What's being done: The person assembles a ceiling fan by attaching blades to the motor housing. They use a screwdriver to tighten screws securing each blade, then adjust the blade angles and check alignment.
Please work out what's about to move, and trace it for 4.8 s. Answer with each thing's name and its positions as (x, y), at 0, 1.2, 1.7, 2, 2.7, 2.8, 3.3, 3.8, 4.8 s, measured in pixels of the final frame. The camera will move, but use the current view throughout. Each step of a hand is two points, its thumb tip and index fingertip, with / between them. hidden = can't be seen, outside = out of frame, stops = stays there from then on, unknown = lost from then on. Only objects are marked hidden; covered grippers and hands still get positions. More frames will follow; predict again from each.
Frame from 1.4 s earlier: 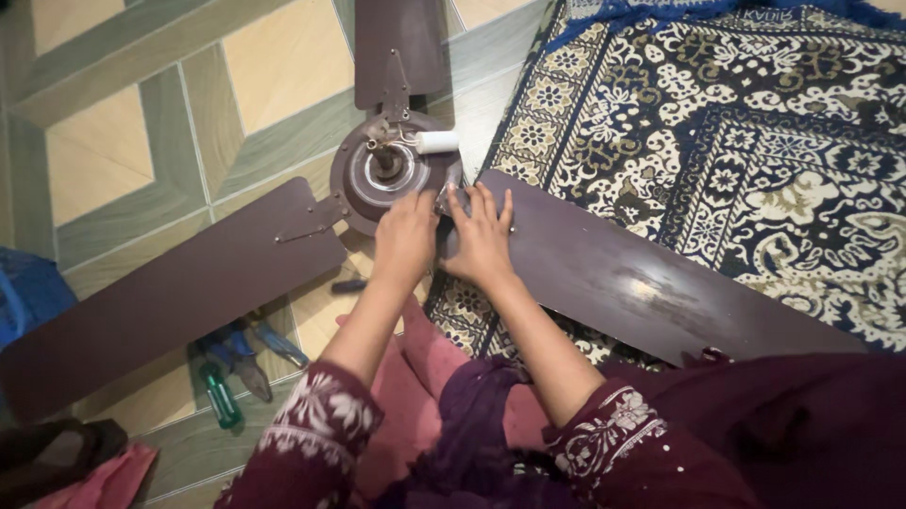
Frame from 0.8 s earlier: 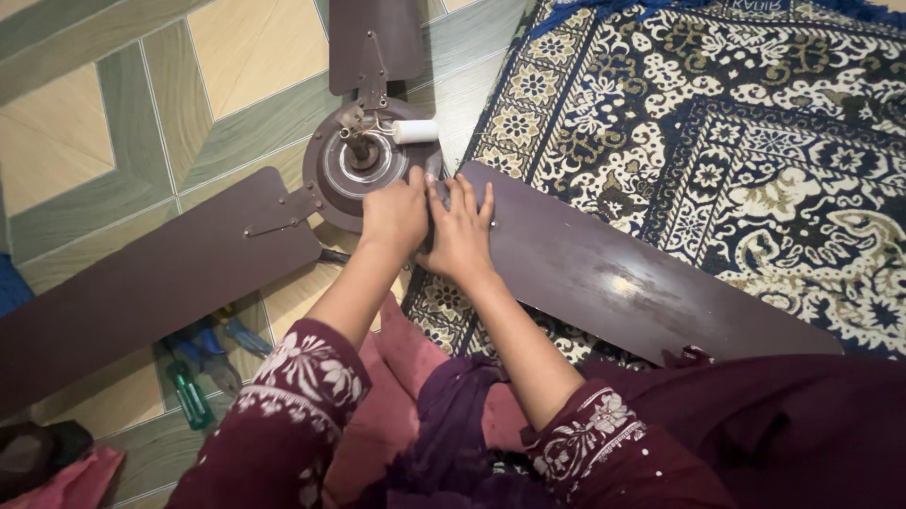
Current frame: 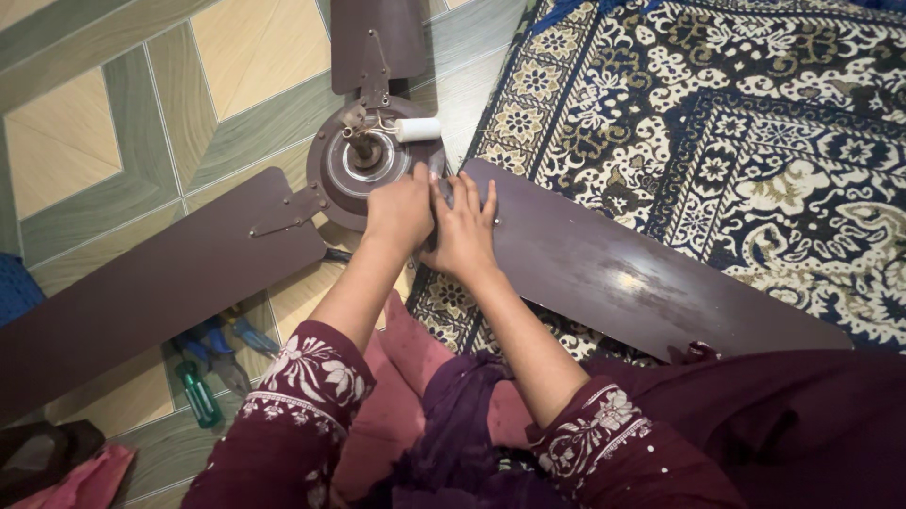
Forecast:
brown fan blade with a scuffed patch: (634, 269) (638, 268) (632, 263) (596, 266) stops
left hand: (424, 192)/(414, 180) (421, 178)/(407, 188) (363, 274)/(351, 265) (345, 289)/(338, 280) (410, 390)/(393, 355) (443, 428)/(437, 412) (553, 480)/(562, 449) outside/(664, 458) (377, 281)/(378, 279)
right hand: (421, 253)/(437, 178) (425, 257)/(438, 175) (423, 251)/(430, 172) (399, 284)/(398, 247) (429, 350)/(434, 337) (434, 360)/(429, 348) (425, 389)/(418, 377) (418, 408)/(437, 380) (478, 320)/(467, 282)

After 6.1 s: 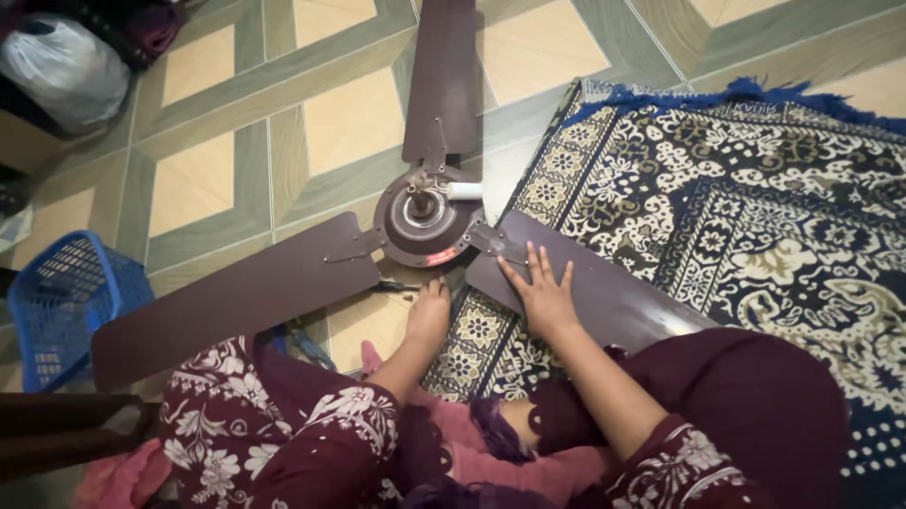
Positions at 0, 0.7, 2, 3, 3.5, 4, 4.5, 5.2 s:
left hand: (442, 303)/(443, 288) (418, 304)/(424, 298) (477, 278)/(492, 280) (398, 286)/(400, 284) (394, 297)/(391, 295) (406, 305)/(401, 300) (443, 307)/(434, 301) (445, 292)/(440, 292)
right hand: (535, 310)/(500, 256) (543, 324)/(498, 262) (537, 319)/(488, 264) stops

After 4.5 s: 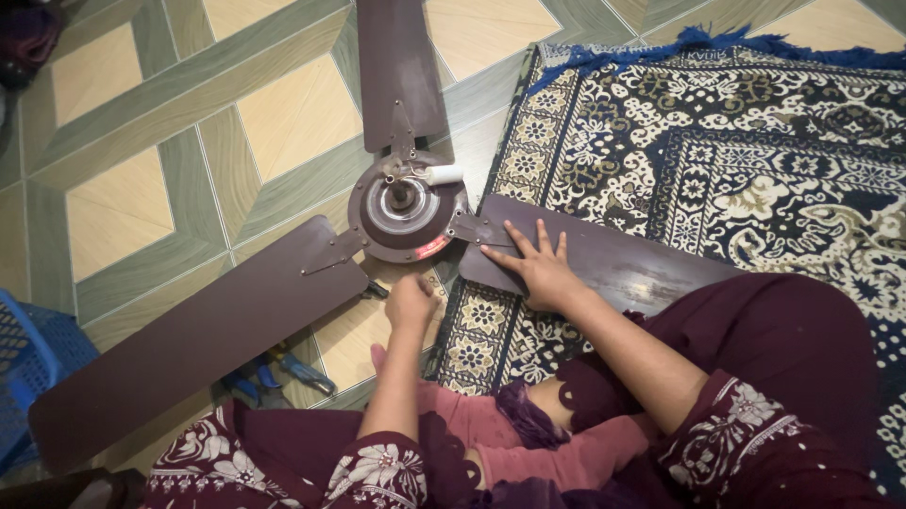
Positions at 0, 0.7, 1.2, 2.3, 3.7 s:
left hand: (438, 300)/(427, 295) (439, 284)/(434, 285) (452, 217)/(450, 215) (459, 215)/(455, 200) (451, 222)/(451, 195)
right hand: (535, 301)/(481, 249) (533, 291)/(479, 247) (526, 283)/(482, 244) stops

